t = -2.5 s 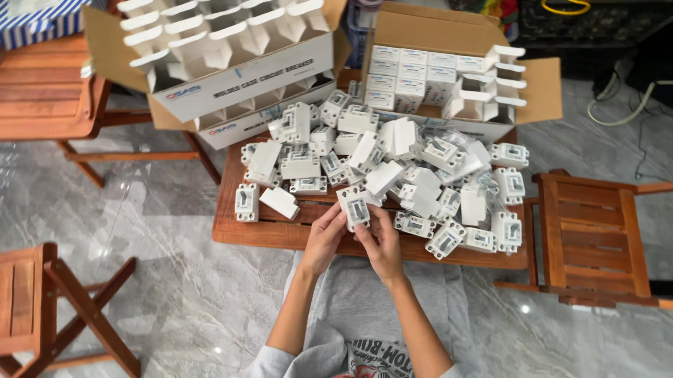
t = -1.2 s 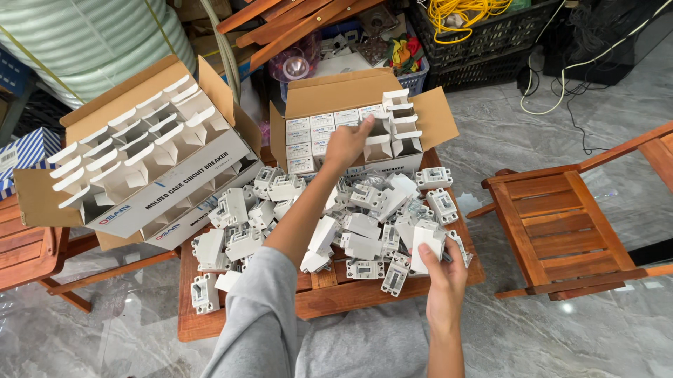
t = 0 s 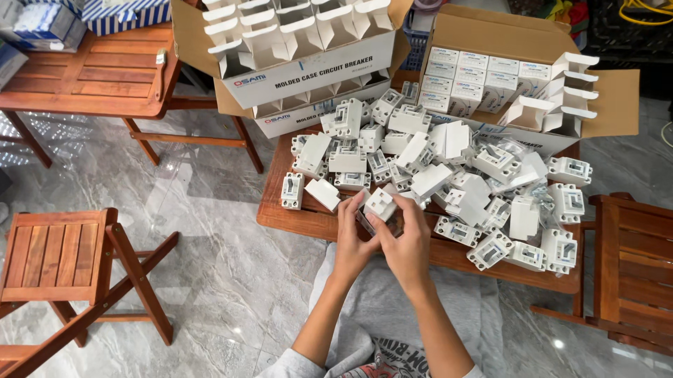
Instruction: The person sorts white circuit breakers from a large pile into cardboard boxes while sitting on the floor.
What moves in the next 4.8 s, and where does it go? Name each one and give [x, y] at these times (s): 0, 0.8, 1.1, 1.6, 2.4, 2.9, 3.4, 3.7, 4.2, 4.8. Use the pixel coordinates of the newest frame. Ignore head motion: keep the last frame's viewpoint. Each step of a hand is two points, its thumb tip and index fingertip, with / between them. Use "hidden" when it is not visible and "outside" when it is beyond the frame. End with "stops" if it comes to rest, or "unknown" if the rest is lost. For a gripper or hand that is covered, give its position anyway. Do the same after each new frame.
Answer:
small clear bag of screws: hidden hidden hidden hidden hidden [453, 156] [425, 180] hidden hidden hidden
right hand: [366, 216]/[387, 198] [363, 220]/[379, 200] [363, 221]/[375, 199] [431, 202]/[428, 199] [473, 160]/[470, 159] [460, 149]/[461, 146] [437, 170]/[430, 164] [384, 220]/[378, 213] [385, 221]/[378, 226] [390, 225]/[373, 226]

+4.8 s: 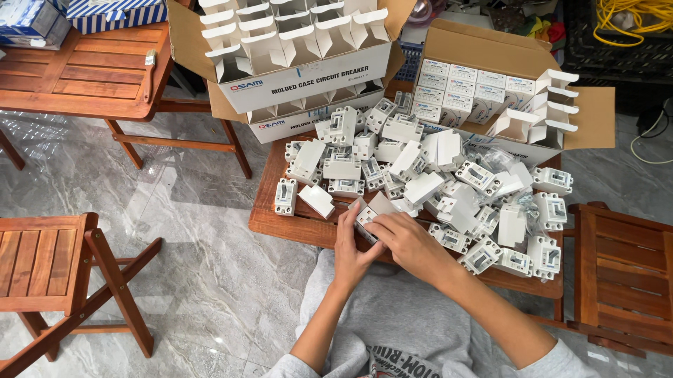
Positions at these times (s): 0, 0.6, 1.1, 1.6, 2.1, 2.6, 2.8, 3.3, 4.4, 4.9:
small white cardboard box: [369, 219] [370, 220] [367, 221] [369, 221] [373, 222] [471, 151] [500, 103] [456, 115] stops
left hand: [390, 242]/[357, 201] [383, 231]/[360, 206] [377, 231]/[356, 205] [383, 236]/[357, 211] [375, 239]/[362, 208] [434, 184]/[432, 153] [468, 166]/[453, 137] [463, 155]/[435, 126] [386, 221]/[378, 198] [321, 213]/[290, 192]
right hand: [386, 233]/[369, 233] [387, 230]/[393, 202] [369, 227]/[367, 217] [364, 225]/[367, 223] [375, 235]/[370, 223] [476, 169]/[483, 140] [500, 117]/[512, 87] [458, 128]/[465, 108] [418, 212]/[414, 204] [344, 218]/[340, 213]

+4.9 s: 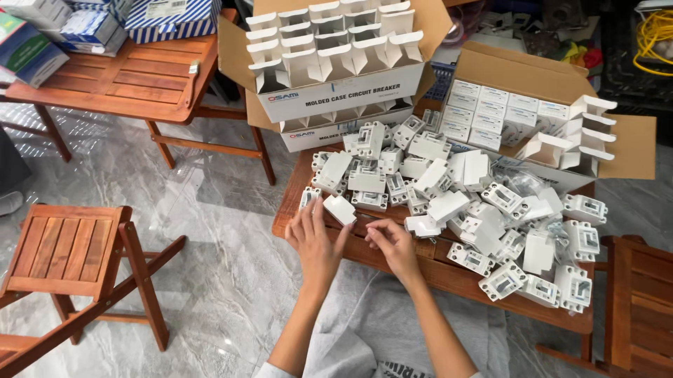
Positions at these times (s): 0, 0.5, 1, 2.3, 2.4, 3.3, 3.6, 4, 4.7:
white circuit breaker: [309, 198] [313, 224] [398, 223] [403, 228] [403, 229] [408, 241] [406, 236] [398, 226] [398, 225]
left hand: [348, 224]/[321, 202] [326, 233]/[309, 220] [387, 209]/[409, 210] [392, 228]/[405, 219] [392, 229]/[403, 220] [398, 239]/[400, 230] [395, 235]/[401, 225] [390, 227]/[398, 209] [389, 224]/[396, 211]
right hand: [371, 231]/[367, 226] [379, 234]/[374, 230] [412, 243]/[415, 225] [407, 250]/[421, 222] [408, 250]/[417, 225] [413, 249]/[413, 231] stops

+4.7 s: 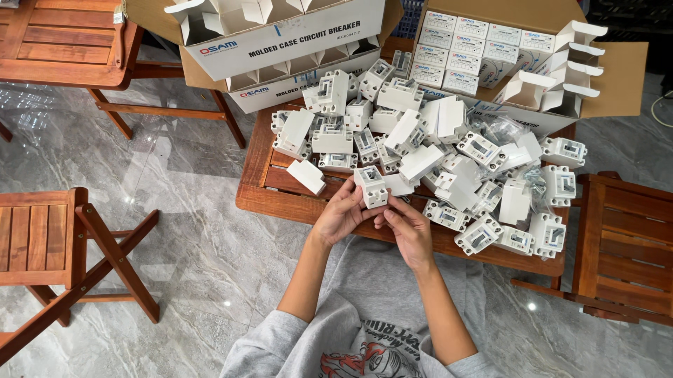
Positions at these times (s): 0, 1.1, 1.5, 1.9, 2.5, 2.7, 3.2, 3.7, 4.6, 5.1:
white circuit breaker: [370, 187] [370, 186] [375, 192] [375, 191] [381, 192] [382, 190] [386, 187] [386, 193] stops
left hand: [360, 187]/[368, 172] [359, 185]/[367, 176] [368, 195]/[364, 167] [367, 191]/[365, 166] [369, 192]/[375, 177] [370, 191]/[373, 178] [369, 194]/[372, 190] [375, 200]/[373, 186] [378, 198]/[383, 185] [380, 204]/[378, 181]
right hand: [388, 214]/[388, 194] [388, 216]/[387, 195] [389, 214]/[388, 194] [385, 214]/[384, 193] [383, 216]/[396, 181] [385, 214]/[395, 183] [399, 209]/[402, 185] [405, 207]/[396, 185] [408, 204]/[403, 196] [404, 207]/[398, 195]

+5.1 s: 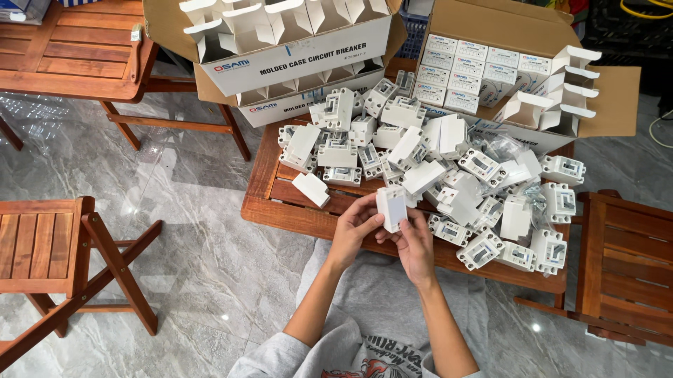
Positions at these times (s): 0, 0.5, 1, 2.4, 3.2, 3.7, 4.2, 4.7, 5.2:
white circuit breaker: [392, 208] [390, 208] [392, 208] [365, 205] [364, 208] [387, 215] [381, 214] [379, 215] [393, 223]
left hand: [383, 217]/[381, 195] [380, 215]/[379, 193] [378, 215]/[377, 193] [360, 204]/[362, 184] [353, 195]/[357, 204] [373, 209]/[381, 200] [379, 220]/[378, 193] [375, 215]/[376, 196] [388, 214]/[393, 204]
right hand: [406, 221]/[400, 209] [393, 227]/[391, 205] [399, 224]/[391, 206] [399, 231]/[390, 203] [389, 240]/[385, 211] [408, 221]/[395, 209] [407, 221]/[393, 214] [389, 231]/[388, 212] [387, 231]/[392, 211]

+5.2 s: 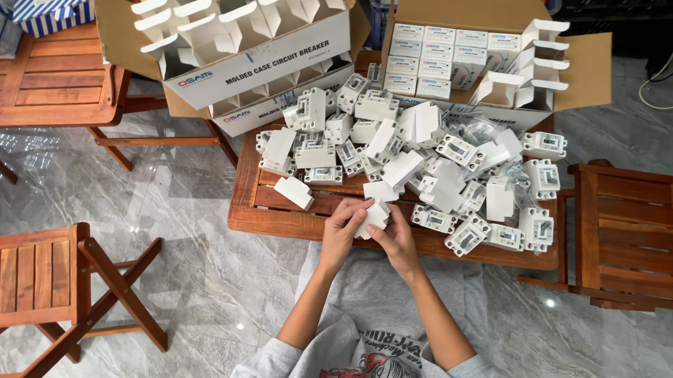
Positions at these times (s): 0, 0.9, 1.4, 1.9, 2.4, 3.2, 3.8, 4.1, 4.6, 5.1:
white circuit breaker: [373, 217] [382, 217] [379, 221] [329, 239] [340, 209] [342, 208] [342, 211] [343, 212] [346, 212] [352, 213]
small white cardboard box: [497, 90] [501, 84] [326, 149] [341, 206] [341, 217] [345, 218] [346, 218] [347, 217] [351, 213] [358, 212]
left hand: [366, 209]/[372, 198] [516, 113]/[487, 91] [334, 156]/[320, 136] [354, 227]/[338, 196] [361, 230]/[332, 199] [366, 228]/[337, 199] [360, 230]/[335, 199] [362, 231]/[337, 199] [364, 234]/[328, 204] [366, 230]/[328, 194]
right hand: [367, 226]/[372, 205] [377, 217]/[378, 195] [379, 224]/[383, 206] [333, 259]/[349, 218] [332, 223]/[347, 194] [337, 226]/[342, 197] [346, 234]/[354, 227] [343, 233]/[357, 225] [369, 235]/[374, 221] [375, 172]/[379, 169]

